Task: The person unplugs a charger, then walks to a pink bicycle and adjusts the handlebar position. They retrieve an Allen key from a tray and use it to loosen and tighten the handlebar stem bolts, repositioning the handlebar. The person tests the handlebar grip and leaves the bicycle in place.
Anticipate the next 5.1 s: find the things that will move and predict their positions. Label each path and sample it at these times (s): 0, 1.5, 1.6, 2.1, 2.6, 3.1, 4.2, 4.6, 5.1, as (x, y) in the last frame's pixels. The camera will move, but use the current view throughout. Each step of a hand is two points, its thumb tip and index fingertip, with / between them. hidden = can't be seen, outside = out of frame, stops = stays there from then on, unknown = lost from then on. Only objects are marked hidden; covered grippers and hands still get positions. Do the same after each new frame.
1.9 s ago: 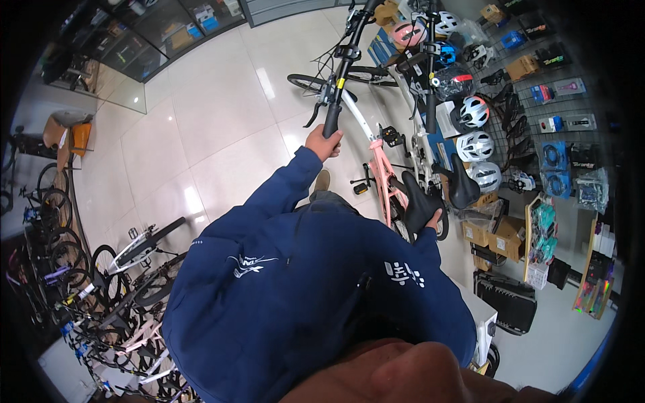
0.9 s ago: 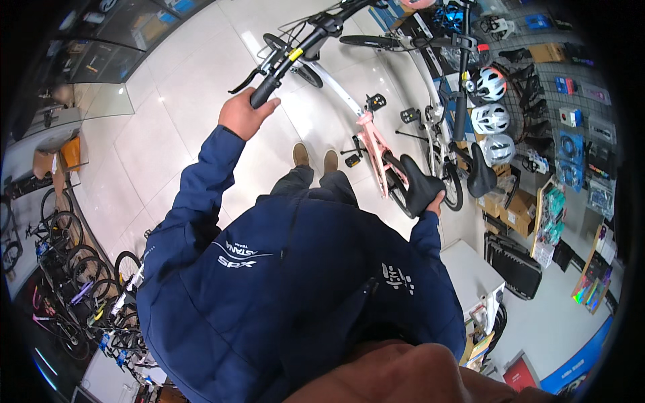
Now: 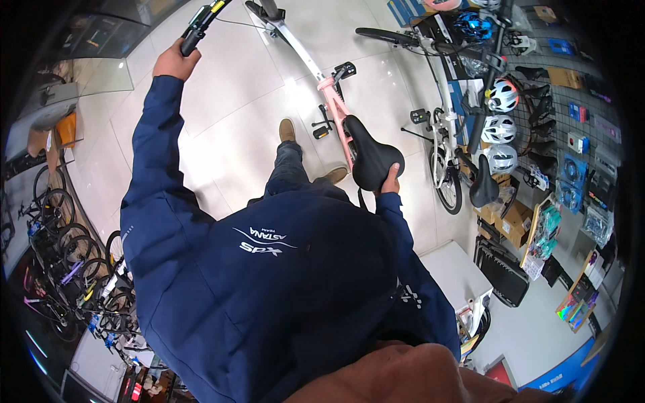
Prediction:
pink and white folding bicycle: (326, 85) (285, 43) (290, 41) (318, 55) (320, 62) (314, 60) (311, 62) stops
left hand: (195, 50)/(186, 41) (176, 40)/(169, 34) (181, 36)/(173, 31) (195, 20)/(185, 7) (191, 22)/(182, 15) (190, 18)/(179, 14) (193, 26)/(181, 29) (192, 26)/(180, 27) (188, 33)/(176, 36)
right hand: (397, 164)/(383, 166) outside outside outside outside outside outside outside outside

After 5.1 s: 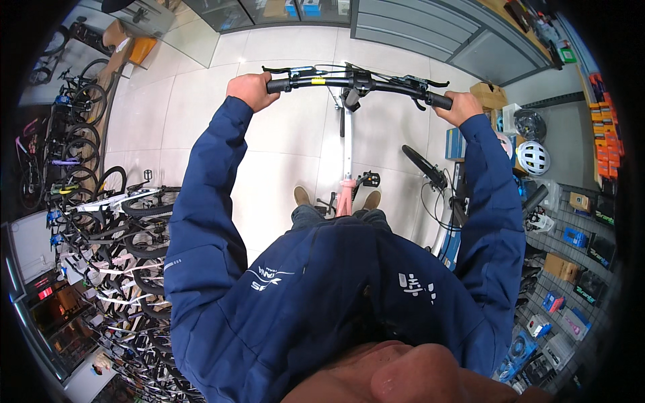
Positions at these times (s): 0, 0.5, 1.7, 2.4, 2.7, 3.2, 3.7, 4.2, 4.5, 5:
pink and white folding bicycle: (348, 182) (349, 182) (352, 185) (348, 182) (338, 168) (324, 127) (327, 126) (304, 129) (298, 107) (321, 99)
left hand: (276, 92)/(266, 87) (276, 93)/(266, 88) (280, 92)/(272, 86) (287, 91)/(275, 84) (297, 98)/(278, 84) (298, 101)/(280, 85) (294, 95)/(283, 66) (273, 94)/(274, 71) (270, 99)/(269, 79) (276, 102)/(279, 74)
right hand: (438, 107)/(447, 105) (439, 110)/(447, 108) (439, 109)/(443, 104) (441, 107)/(444, 99) (444, 112)/(450, 105) (448, 117)/(453, 107) (447, 114)/(438, 81) (445, 116)/(439, 88) (444, 113)/(438, 86) (443, 108)/(445, 87)

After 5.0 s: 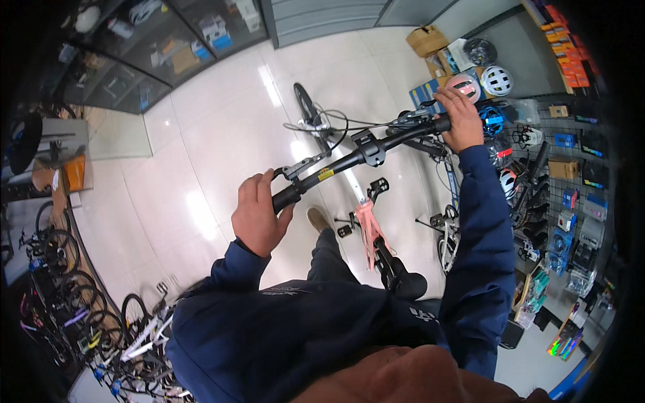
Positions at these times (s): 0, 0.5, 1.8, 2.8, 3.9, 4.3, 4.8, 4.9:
pink and white folding bicycle: (364, 205) (361, 242) (312, 205) (194, 330) stops
left hand: (287, 204)/(272, 174) (289, 207)/(289, 184) (251, 176)/(265, 152) (130, 239)/(135, 250) (102, 305)/(106, 306) (103, 321)/(105, 320) (113, 349)/(111, 344) (115, 353)/(114, 350)
right hand: (441, 116)/(438, 95) (394, 185)/(415, 171) (264, 187)/(275, 179) (123, 197)/(133, 205) (79, 266)/(82, 264) (79, 303)/(80, 299) (91, 325)/(92, 324) (96, 335)/(97, 333)

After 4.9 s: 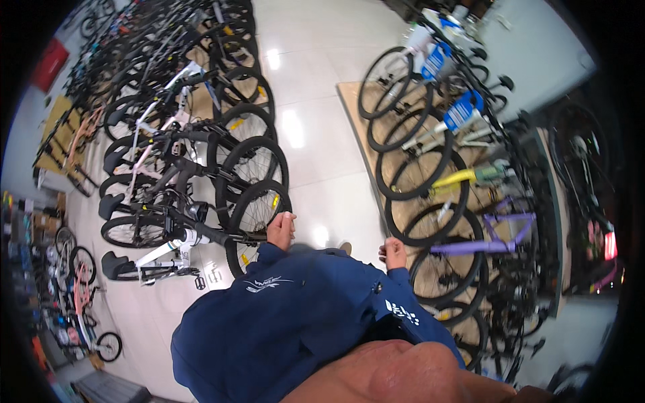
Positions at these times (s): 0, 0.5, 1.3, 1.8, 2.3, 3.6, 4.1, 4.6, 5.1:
left hand: (286, 215)/(292, 220) (280, 139)/(285, 135) (296, 21)/(298, 22) outside outside outside (461, 4)/(463, 7) (473, 13)/(476, 16) (491, 31)/(489, 31)
right hand: (385, 240)/(386, 240) (362, 119)/(357, 117) (355, 27)/(353, 30) (361, 9)/(361, 11) (386, 6)/(385, 7) outside outside/(464, 3) (477, 13)/(478, 15) (492, 28)/(494, 32)

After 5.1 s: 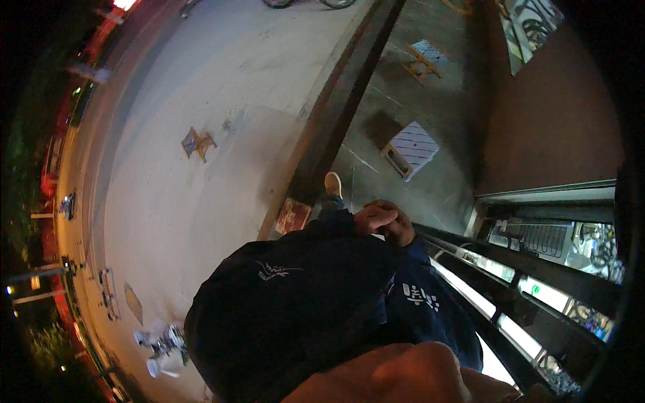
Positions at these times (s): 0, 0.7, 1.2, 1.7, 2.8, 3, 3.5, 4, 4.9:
left hand: (387, 212)/(393, 219) (361, 49)/(363, 44) (331, 9)/(332, 15) outside outside outside outside outside outside
right hand: (385, 218)/(375, 200) (359, 48)/(355, 49) (371, 11)/(369, 12) (401, 17)/(402, 19) outside outside outside outside outside

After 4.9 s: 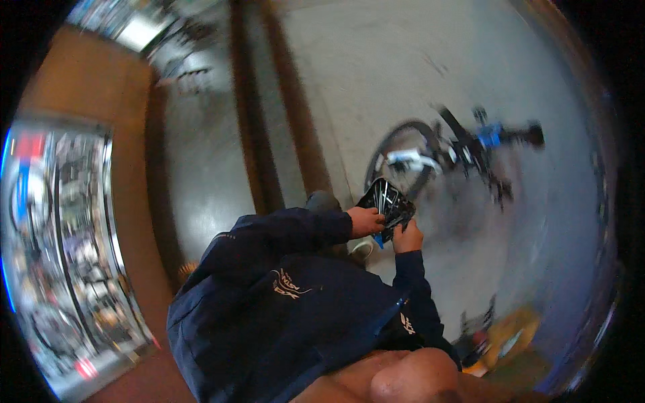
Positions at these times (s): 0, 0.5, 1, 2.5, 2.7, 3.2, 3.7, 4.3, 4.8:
square tray of Allen keys and tools: (387, 207) (231, 153) (173, 120) (147, 100) (153, 92) (150, 88) (143, 73) (163, 23) outside
small bottle with blue cap: (378, 238) (248, 160) (179, 207) (137, 173) (139, 175) (143, 191) hidden hidden hidden
left hand: (366, 233)/(381, 229) (156, 164)/(147, 156) (125, 182)/(122, 188) (109, 155)/(108, 160) (113, 155)/(112, 160) (118, 163)/(116, 170) (122, 136)/(124, 142) (135, 51)/(136, 53) (157, 4)/(160, 5)
right hand: (395, 225)/(403, 225) (236, 149)/(245, 145) (176, 106)/(183, 105) (133, 101)/(138, 100) (138, 92)/(142, 92) (137, 86)/(141, 86) (135, 72)/(136, 75) (158, 24)/(161, 25) outside/(172, 0)

